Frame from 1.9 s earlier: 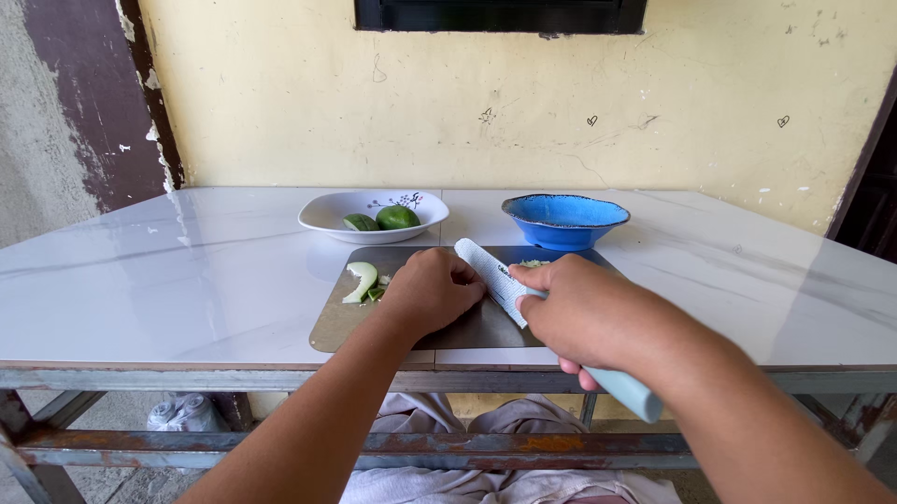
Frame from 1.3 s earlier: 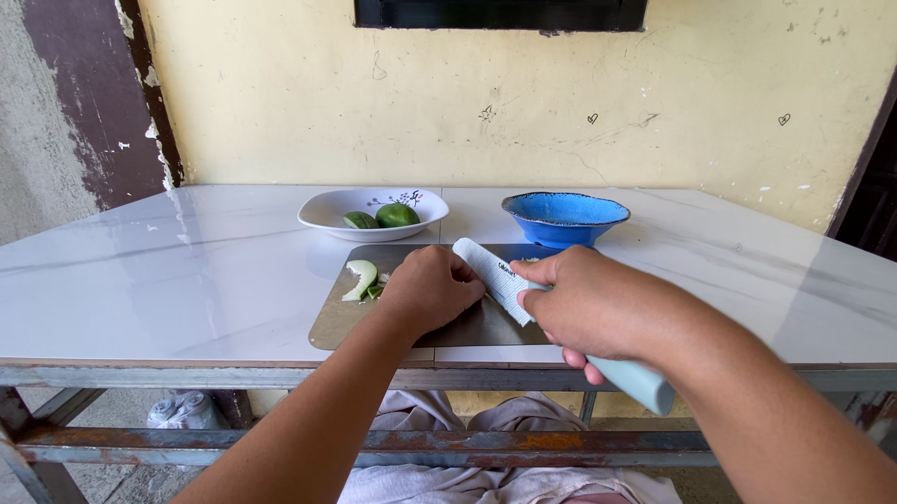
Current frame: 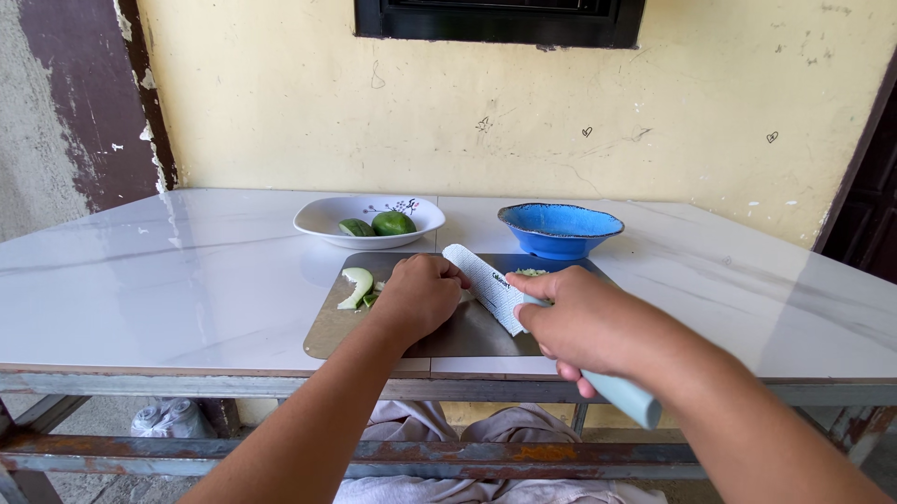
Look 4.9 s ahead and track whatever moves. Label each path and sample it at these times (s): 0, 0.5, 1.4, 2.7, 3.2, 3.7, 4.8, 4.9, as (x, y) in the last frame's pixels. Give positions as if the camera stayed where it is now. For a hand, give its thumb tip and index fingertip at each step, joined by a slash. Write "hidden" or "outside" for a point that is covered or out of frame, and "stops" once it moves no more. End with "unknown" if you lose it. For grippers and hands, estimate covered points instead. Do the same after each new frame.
light blue kitchen knife: (524, 308) (537, 317) (555, 313) (547, 309) (534, 308) (526, 307) (535, 311) (542, 313)
small cucumber strip: hidden hidden (428, 308) (486, 295) hidden hidden hidden hidden
left hand: (447, 284)/(465, 287) (420, 244)/(441, 244) (425, 310)/(419, 306) (479, 298)/(475, 286) (479, 297)/(475, 286) (476, 296)/(474, 286) (473, 297)/(465, 288) (474, 298)/(465, 288)
right hand: (512, 313)/(508, 276) (529, 324)/(518, 288) (550, 326)/(536, 289) (540, 313)/(522, 281) (519, 312)/(511, 278) (522, 316)/(510, 278) (529, 318)/(517, 285) (536, 322)/(520, 286)

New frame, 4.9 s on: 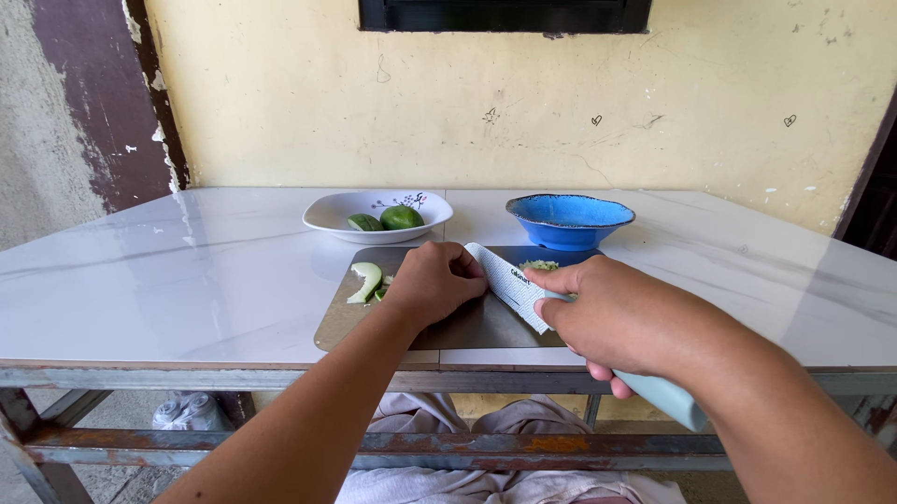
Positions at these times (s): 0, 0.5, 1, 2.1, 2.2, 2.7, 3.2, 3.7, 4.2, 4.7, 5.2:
light blue kitchen knife: (551, 304) (525, 295) (544, 305) (550, 306) (548, 303) (556, 306) (546, 295) (554, 296) stops
small cucumber strip: hidden hidden hidden hidden hidden hidden hidden hidden hidden (428, 267) (489, 292)
left hand: (482, 290)/(473, 280) (478, 289)/(465, 271) (479, 290)/(465, 270) (476, 289)/(464, 270) (477, 290)/(463, 270) (454, 273)/(456, 264) (449, 247)/(446, 230) (392, 280)/(392, 276) (384, 278)/(392, 282) (426, 266)/(436, 267) (487, 288)/(499, 284)
right hand: (545, 312)/(528, 277) (514, 299)/(507, 264) (541, 312)/(527, 277) (542, 317)/(527, 277) (540, 313)/(524, 277) (548, 314)/(525, 276) (538, 303)/(522, 268) (546, 302)/(536, 267) stops

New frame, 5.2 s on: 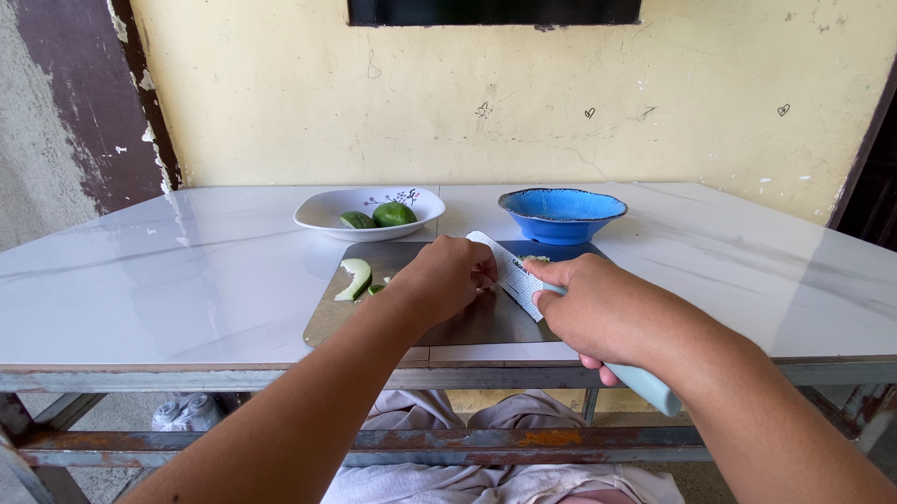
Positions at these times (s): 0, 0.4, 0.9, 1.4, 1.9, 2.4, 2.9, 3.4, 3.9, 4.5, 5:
light blue kitchen knife: (545, 294) (544, 294) (544, 294) (538, 292) (512, 287) (545, 292) (538, 296) (531, 286) (531, 293) (520, 285) (528, 287)
left hand: (479, 284)/(491, 280) (472, 286)/(481, 283) (472, 279)/(476, 277) (471, 283)/(473, 278) (470, 284)/(471, 276) (474, 284)/(460, 268) stops
right hand: (535, 302)/(527, 266) (536, 302)/(526, 268) (534, 302)/(526, 268) (530, 298)/(523, 265) (507, 293)/(505, 258) (537, 297)/(526, 264) (532, 302)/(515, 265) (526, 294)/(513, 262) (522, 298)/(509, 265) (505, 287)/(500, 255) (516, 293)/(512, 259)

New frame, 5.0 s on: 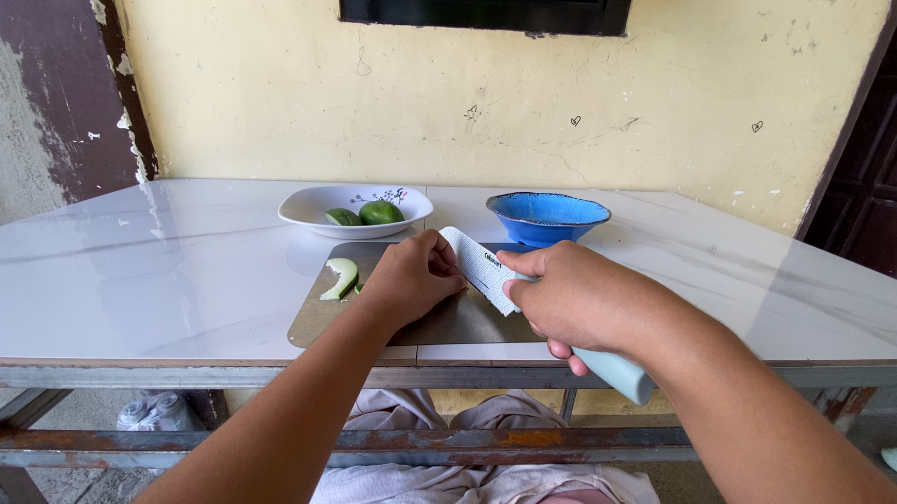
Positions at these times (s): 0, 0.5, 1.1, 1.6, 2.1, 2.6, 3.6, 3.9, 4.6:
light blue kitchen knife: (516, 287) (492, 286) (520, 289) (494, 285) (514, 285) (514, 291) (543, 292) (505, 303) (467, 297)
left hand: (462, 284)/(448, 267) (458, 284)/(446, 267) (459, 282)/(446, 268) (457, 283)/(446, 268) (454, 279)/(446, 268) (455, 279)/(446, 266) (448, 270)/(438, 249) (425, 240)/(402, 234) (349, 271)/(343, 263)
right hand: (505, 293)/(501, 259) (482, 294)/(474, 258) (515, 293)/(502, 263) (484, 289)/(481, 259) (506, 288)/(499, 259) (499, 294)/(493, 262) (536, 300)/(525, 266) (496, 311)/(484, 276) (450, 302)/(440, 262)

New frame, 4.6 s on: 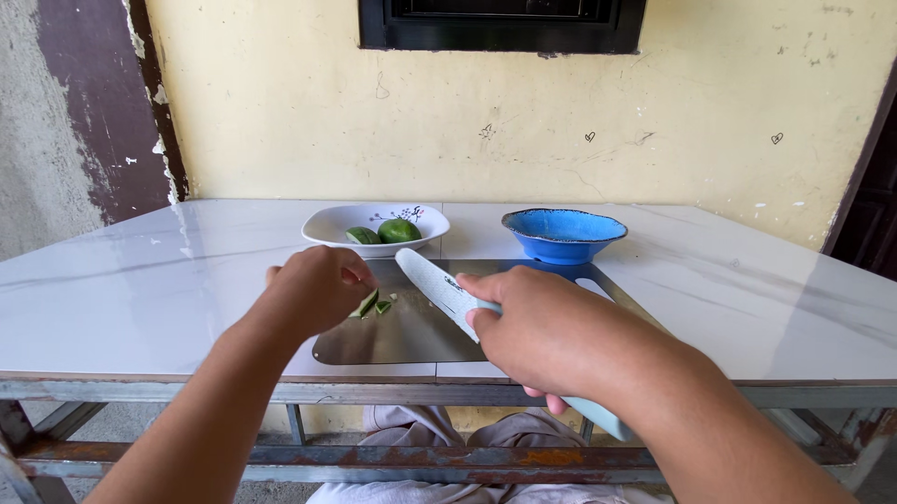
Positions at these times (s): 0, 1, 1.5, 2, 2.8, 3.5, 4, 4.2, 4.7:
light blue kitchen knife: (485, 315) (574, 324) (548, 325) (536, 315) (539, 300) (526, 325) (510, 308) (522, 304) (515, 326)
small cucumber piece: (367, 304) (494, 299) (489, 303) (484, 307) (489, 299) hidden hidden hidden hidden
left hand: (370, 288)/(364, 281) (481, 302)/(477, 299) (481, 303)/(469, 305) (478, 305)/(468, 303) (481, 297)/(473, 297) (481, 309)/(468, 310) (478, 307)/(467, 307) (477, 297)/(470, 305) (421, 259)/(437, 258)
right hand: (468, 321)/(458, 281) (570, 334)/(558, 297) (544, 334)/(531, 297) (528, 320)/(513, 285) (526, 302)/(517, 271) (526, 338)/(515, 297) (505, 317)/(503, 282) (509, 307)/(510, 279) (499, 327)/(496, 295)

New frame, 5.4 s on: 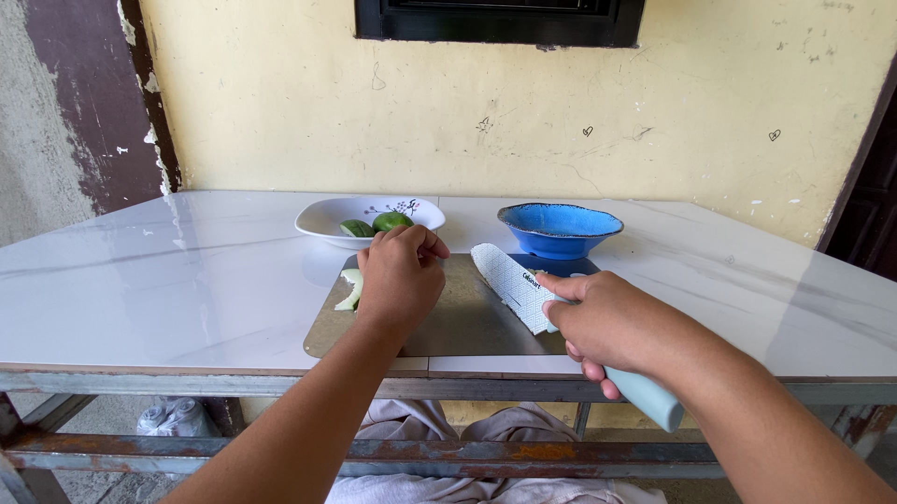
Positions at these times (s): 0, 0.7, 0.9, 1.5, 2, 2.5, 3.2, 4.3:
light blue kitchen knife: (549, 307) (549, 308) (549, 308) (547, 307) (545, 308) (545, 309) (543, 304) (594, 305)
pile of diced cucumber: (533, 275) (533, 275) (533, 275) (533, 275) (533, 275) (533, 275) hidden (539, 301)
left hand: (421, 261)/(439, 260) (406, 293)/(380, 295) (389, 312)/(381, 311) (474, 299)/(480, 301) (482, 303)/(490, 298) (490, 300)/(464, 300) (473, 293)/(466, 290) (520, 259)/(536, 267)
right hand: (549, 312)/(539, 279) (546, 313)/(539, 278) (545, 312)/(539, 278) (539, 312)/(534, 279) (540, 313)/(535, 282) (540, 314)/(537, 283) (534, 309)/(518, 277) (610, 342)/(585, 299)

